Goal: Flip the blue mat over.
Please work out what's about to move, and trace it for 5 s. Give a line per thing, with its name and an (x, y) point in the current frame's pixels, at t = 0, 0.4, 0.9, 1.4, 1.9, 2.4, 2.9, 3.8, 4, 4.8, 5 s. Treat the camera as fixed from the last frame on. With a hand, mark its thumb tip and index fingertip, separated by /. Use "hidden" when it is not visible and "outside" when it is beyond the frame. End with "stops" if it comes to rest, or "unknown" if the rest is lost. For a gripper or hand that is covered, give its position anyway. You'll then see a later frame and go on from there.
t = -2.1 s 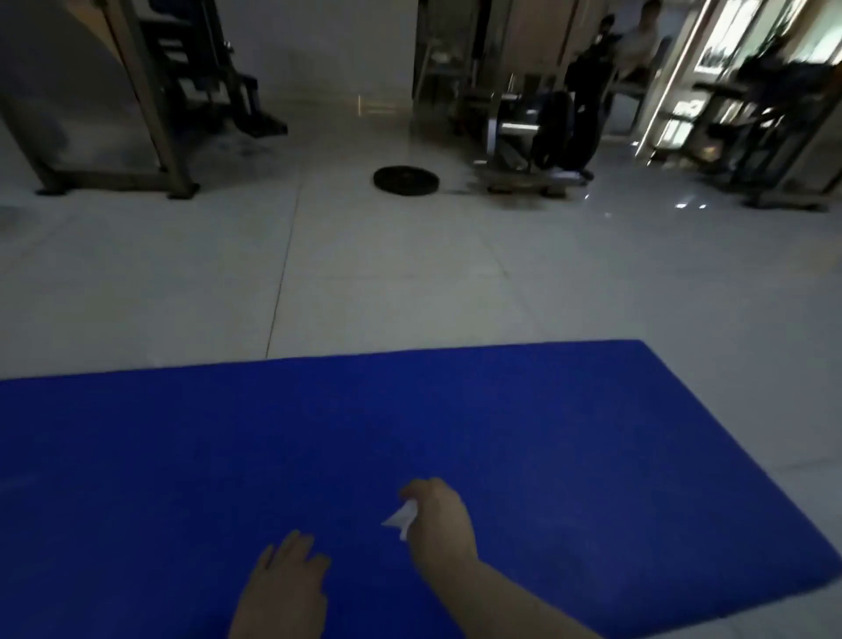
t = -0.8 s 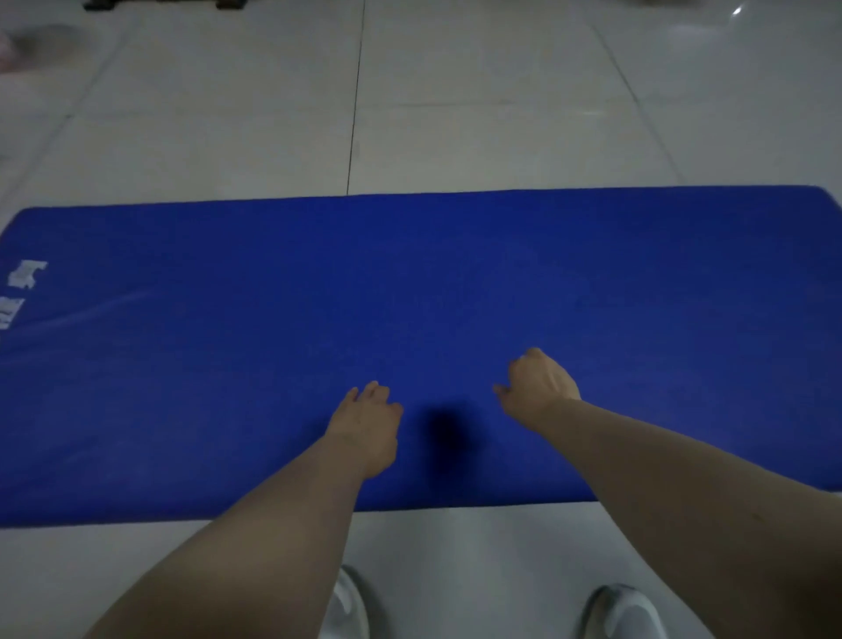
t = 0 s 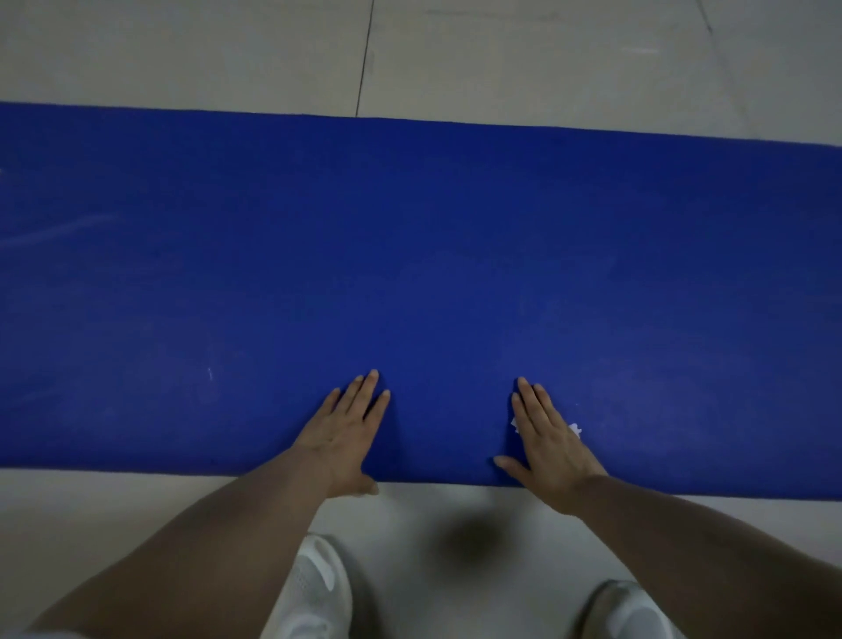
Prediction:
blue exercise mat: (421, 296) (428, 294) (440, 272) (476, 196) hidden hidden (618, 157) (404, 193) (388, 202) (384, 224) (386, 234)
crumpled used wet wipe: (546, 428) (572, 430) (613, 403) (826, 296) hidden hidden hidden outside (604, 23) (504, 227) (507, 240)
left hand: (383, 477)/(387, 380) (374, 464)/(386, 381) (348, 425)/(392, 348) (312, 292)/(360, 202) unknown
right hand: (494, 451)/(520, 386) (487, 487)/(514, 389) (544, 432)/(517, 360) (652, 322)/(611, 236) unknown

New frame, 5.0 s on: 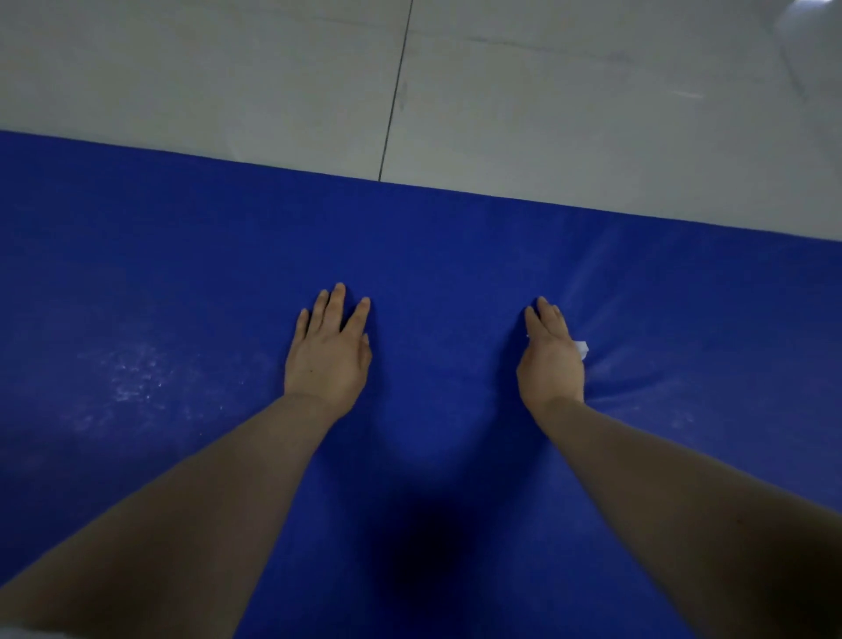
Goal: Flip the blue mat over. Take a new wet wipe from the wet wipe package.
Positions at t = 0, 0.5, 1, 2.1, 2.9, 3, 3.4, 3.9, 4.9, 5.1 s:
blue exercise mat: (441, 402) outside stops
crumpled used wet wipe: (576, 349) (529, 424) hidden hidden hidden hidden hidden hidden hidden outside
left hand: (363, 332)/(359, 291) (348, 482)/(353, 423) outside outside outside outside outside outside outside outside
right hand: (545, 348)/(534, 302) (558, 453)/(535, 414) outside outside unknown

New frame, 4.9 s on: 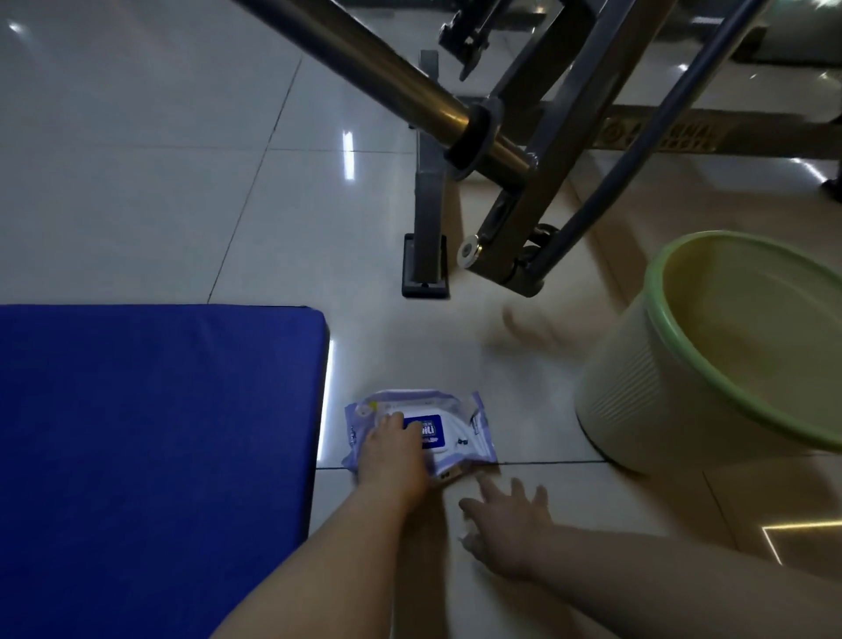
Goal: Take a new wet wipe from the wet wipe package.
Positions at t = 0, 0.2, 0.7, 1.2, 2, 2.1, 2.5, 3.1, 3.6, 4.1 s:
left hand: (428, 456)/(420, 419) (416, 462)/(413, 423) (427, 467)/(413, 420) (404, 428)/(400, 409) (416, 425)/(395, 404) (404, 424)/(395, 406) (381, 408)/(399, 415) (387, 414)/(395, 414) (378, 414)/(396, 419) (385, 414)/(396, 413)
right hand: (464, 532)/(465, 505) (444, 507)/(450, 488) (441, 444)/(430, 422) (448, 451)/(444, 408) (431, 440)/(418, 424) (430, 439)/(419, 424) (411, 425)/(410, 420) (410, 426)/(417, 409) (411, 421)/(414, 418) (415, 419)/(421, 406)

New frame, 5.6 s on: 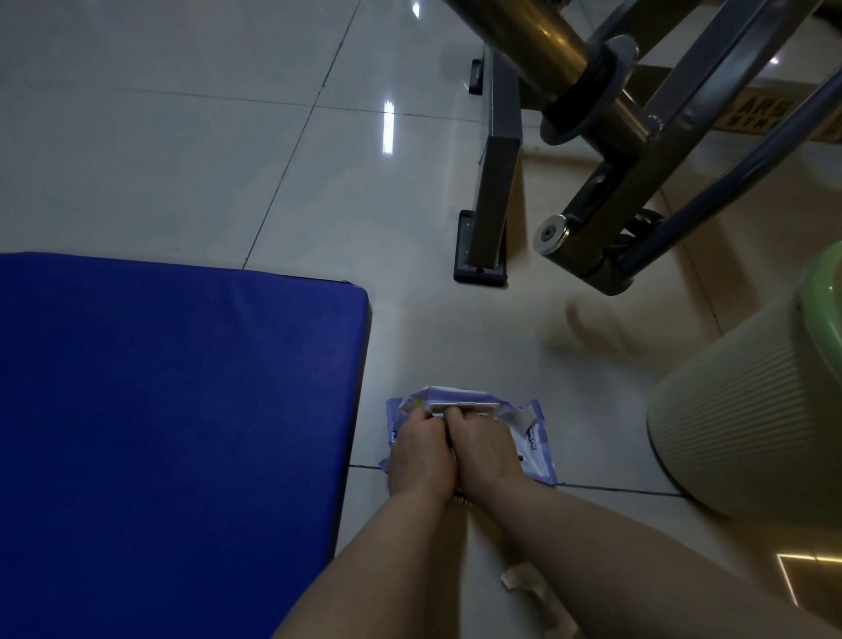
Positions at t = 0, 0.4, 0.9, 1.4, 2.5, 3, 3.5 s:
fresh white wet wipe: hidden hidden hidden (475, 433) (525, 356) (521, 344) (477, 342)
left hand: (436, 417)/(449, 422) (426, 413)/(446, 423) (428, 411)/(443, 420) (425, 413)/(444, 420) (502, 484)/(480, 443) (518, 463)/(493, 409) (489, 434)/(492, 424)
right hand: (446, 438)/(445, 415) (461, 425)/(454, 414) (461, 431)/(459, 416) (479, 434)/(469, 419) (534, 321)/(547, 317) (551, 327)/(563, 315) (488, 339)/(486, 325)

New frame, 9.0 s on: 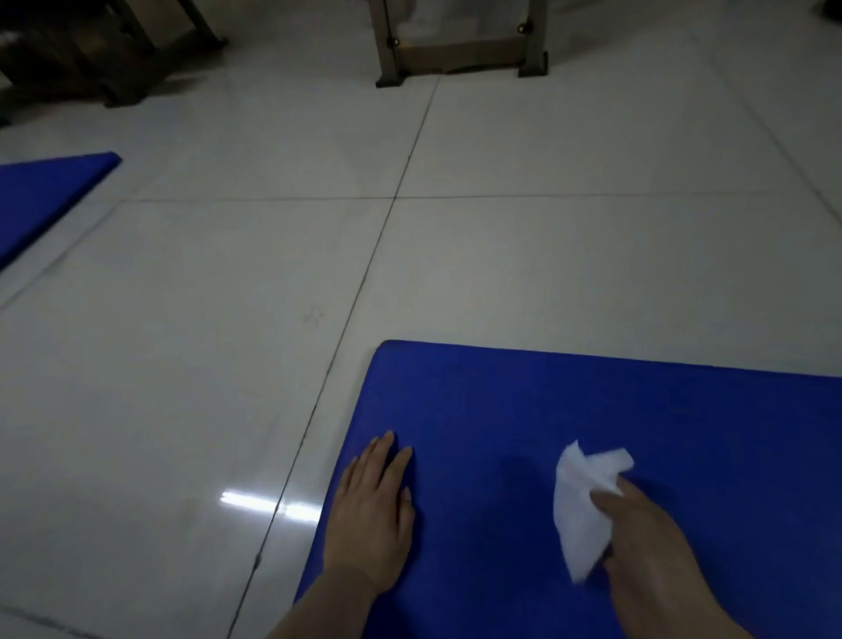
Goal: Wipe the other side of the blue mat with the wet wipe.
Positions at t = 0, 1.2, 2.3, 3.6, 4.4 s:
fresh white wet wipe: (583, 505) (430, 350) (404, 424) (415, 420) (431, 477)
left hand: (401, 488)/(407, 453) (394, 492)/(395, 444) (374, 505)/(385, 463) (376, 520)/(384, 479) (345, 589)/(355, 541)
right hand: (591, 498)/(588, 474) (426, 374)/(409, 330) (385, 451)/(360, 403) (414, 439)/(398, 407) (404, 507)/(416, 449)

